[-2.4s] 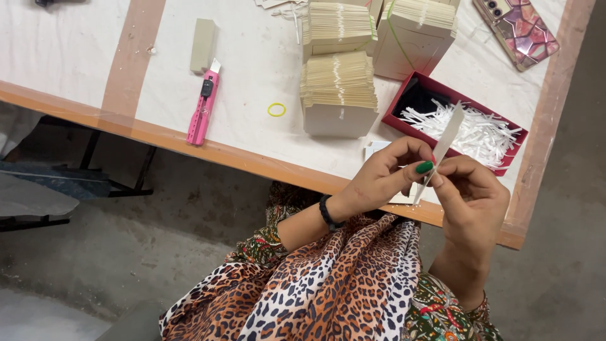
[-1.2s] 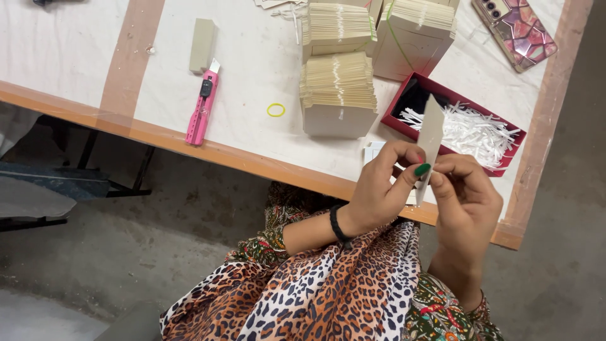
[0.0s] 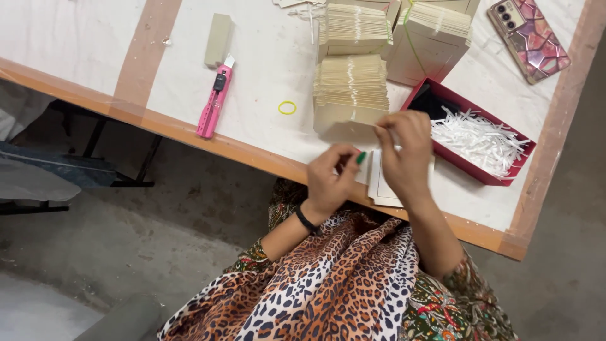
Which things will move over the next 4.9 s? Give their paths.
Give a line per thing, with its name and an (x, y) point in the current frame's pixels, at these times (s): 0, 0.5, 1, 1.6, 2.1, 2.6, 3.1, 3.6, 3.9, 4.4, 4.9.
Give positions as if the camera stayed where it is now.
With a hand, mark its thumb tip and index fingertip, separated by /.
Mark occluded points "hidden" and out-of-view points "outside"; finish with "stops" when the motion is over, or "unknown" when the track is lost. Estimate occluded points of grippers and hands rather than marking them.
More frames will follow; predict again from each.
phone in pink patterned case: (528, 40) (528, 40) (528, 40) (528, 40) (532, 36) (573, 27) (576, 13) (567, 13) (566, 8) (536, 6) (518, 18)
red box of white strips: (466, 132) (466, 132) (466, 132) (452, 141) (479, 128) stops
thin white strip: hidden hidden (446, 118) (452, 147) (457, 171) stops
left hand: (359, 155)/(357, 151) (354, 152)/(353, 147) (369, 153)/(367, 148) (348, 135)/(322, 109) (327, 141)/(306, 126) (331, 138)/(315, 122) (328, 132)/(314, 117) (329, 127)/(315, 113) (329, 125)/(313, 111) (323, 128)/(310, 111) (327, 126)/(304, 102)
right hand: (376, 128)/(382, 127) (432, 127)/(434, 118) (450, 125)/(452, 122) (431, 125)/(440, 124) (506, 52)/(538, 11) (589, 10)/(583, 9) outside outside outside (549, 10)/(557, 14) (506, 41)/(520, 39)

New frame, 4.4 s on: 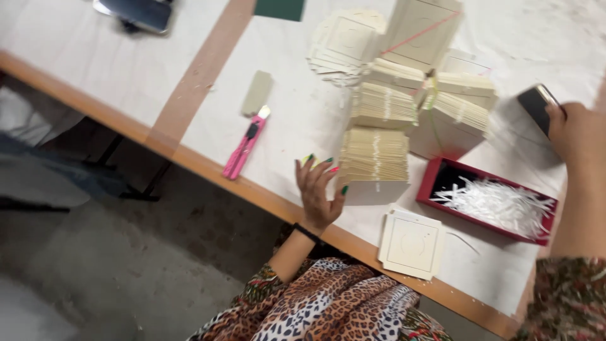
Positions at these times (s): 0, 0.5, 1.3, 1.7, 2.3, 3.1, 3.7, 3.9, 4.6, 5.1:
phone in pink patterned case: (544, 112) (527, 117) (544, 177) stops
cream notched card: (375, 192) (375, 192) (373, 209) (379, 208) stops
thin white strip: (463, 241) (463, 241) (463, 241) (459, 253) (492, 268) (476, 230) (463, 201) (460, 210) (478, 203) (488, 220)
left hand: (343, 187)/(333, 170) (347, 186)/(330, 161) (363, 202)/(331, 151) (357, 211)/(326, 178) (348, 222)/(340, 204) (329, 229)/(328, 221) (354, 232)/(355, 226) (354, 235)/(355, 225) (339, 242)/(339, 233) (282, 228)/(279, 222)
right hand: (554, 115)/(562, 119) (515, 132)/(528, 133) (387, 227)/(414, 193) (472, 259)/(475, 252) (498, 265)/(499, 261) (486, 182)/(489, 182) (465, 207)/(465, 198) (469, 211)/(466, 207) (484, 200)/(486, 198) (496, 214)/(499, 213)

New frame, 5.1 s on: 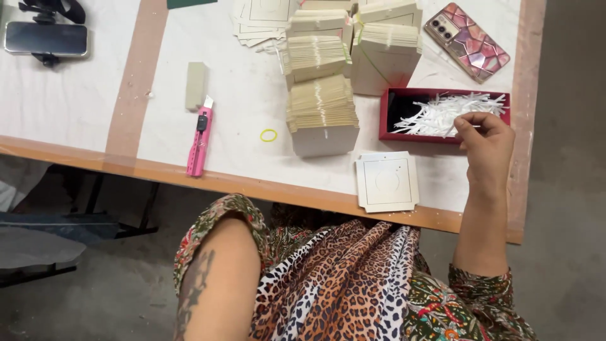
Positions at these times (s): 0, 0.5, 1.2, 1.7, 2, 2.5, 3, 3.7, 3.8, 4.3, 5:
cream notched card: (387, 182) (387, 182) (387, 182) (387, 182) (387, 182) (387, 182) (387, 182) (387, 182) (387, 182) (385, 190) (411, 185)
thin white strip: (454, 130) (442, 138) (439, 173) (403, 186) (404, 193) hidden hidden hidden hidden hidden (404, 199)
left hand: (258, 206)/(252, 200) (322, 202)/(315, 196) (383, 209)/(377, 204) (399, 206)/(403, 193) (405, 207)/(406, 201) (394, 192)/(386, 154) (396, 192)/(387, 158) (348, 160)/(341, 145) (345, 163)/(341, 147) (384, 183)/(388, 155) (395, 191)/(399, 179)
right hand: (456, 120)/(460, 118) (450, 128)/(453, 126) (451, 162)/(457, 150) (419, 185)/(432, 173) (416, 186)/(430, 172) (402, 197)/(410, 179) (403, 194)/(403, 185) (386, 170)/(387, 168) (382, 173)/(382, 169) (396, 173)/(400, 172) (406, 190)/(412, 190)

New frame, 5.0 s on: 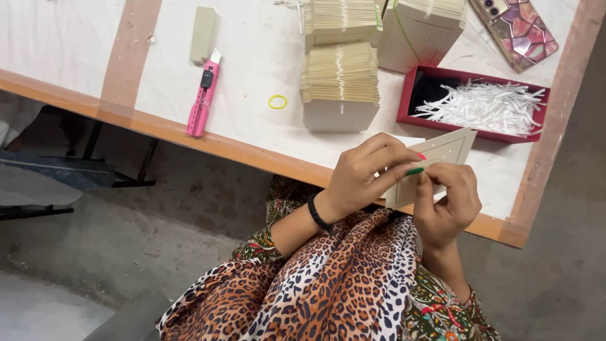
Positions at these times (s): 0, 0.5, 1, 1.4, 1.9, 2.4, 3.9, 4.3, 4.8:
cream notched card: (434, 163) (428, 159) (431, 160) (433, 160) (421, 123) (417, 122) (409, 133) (404, 140) (366, 144)
thin white strip: (422, 177) (416, 174) (439, 161) (435, 163) (439, 174) hidden hidden (424, 174) (391, 142)
left hand: (411, 168)/(419, 155) (409, 166)/(409, 157) (405, 166)/(410, 151) (409, 172)/(417, 159) (406, 180)/(423, 171) (433, 167)/(427, 153) (413, 164)/(408, 157) (414, 168)/(412, 162) (389, 167)/(385, 163)
right hand: (422, 168)/(428, 169) (412, 176)/(419, 163) (441, 164)/(444, 162) (441, 163)/(445, 163) (448, 176)/(446, 162) (446, 168)/(441, 171) (414, 180)/(423, 162) (424, 177)/(432, 170) (389, 132)/(393, 130)

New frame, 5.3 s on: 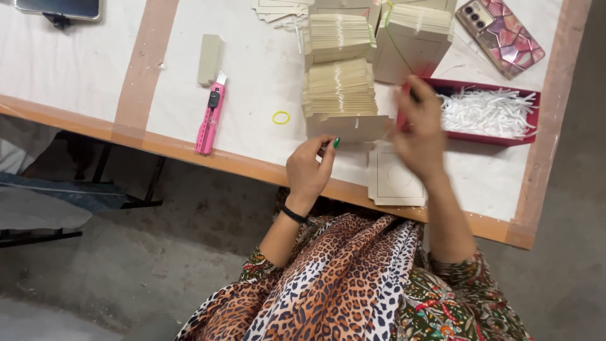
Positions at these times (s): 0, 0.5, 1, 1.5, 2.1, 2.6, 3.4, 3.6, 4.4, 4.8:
thin white strip: hidden hidden (450, 117) (418, 169) (414, 169) (409, 159) hidden hidden (399, 176) hidden
left hand: (334, 143)/(333, 139) (340, 143)/(339, 139) (378, 156)/(379, 149) (405, 186)/(413, 186) (402, 181)/(409, 171) (392, 172)/(396, 163) (393, 174)/(399, 164) (393, 173)/(402, 163) (397, 168)/(400, 160) (399, 163)/(397, 158)
right hand: (389, 123)/(391, 96) (437, 112)/(437, 110) (454, 113)/(456, 112) (426, 168)/(421, 173) (413, 176)/(418, 176) (418, 157)/(427, 158) (435, 143)/(438, 142) (403, 186)/(403, 167) (401, 174)/(401, 169) (406, 165)/(404, 163)

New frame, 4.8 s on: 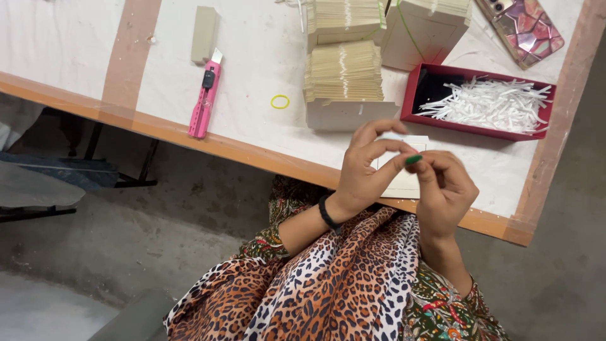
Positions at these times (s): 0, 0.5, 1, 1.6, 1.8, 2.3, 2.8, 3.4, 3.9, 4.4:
cream notched card: (399, 168) (399, 168) (392, 169) (423, 171) (430, 169) (432, 167) (428, 140) (413, 141) (426, 151) (422, 155)
thin white strip: hidden hidden hidden (437, 166) (435, 169) (432, 174) (437, 186) (437, 179) (428, 178) (436, 178)
left hand: (409, 159)/(408, 153) (378, 148)/(381, 132) (396, 149)/(408, 128) (404, 161)/(409, 150) (406, 170)/(410, 160) (410, 175)/(413, 167) (407, 191)/(422, 182) (422, 174)/(420, 162) (417, 168)/(412, 160) (424, 177)/(419, 169)
right hand: (416, 160)/(414, 158) (394, 147)/(393, 142) (402, 148)/(405, 140) (444, 169)/(448, 171) (437, 171)/(441, 170) (436, 171)/(440, 169) (450, 183)/(445, 177) (441, 178)/(441, 175) (425, 186)/(431, 172) (436, 182)/(436, 175)

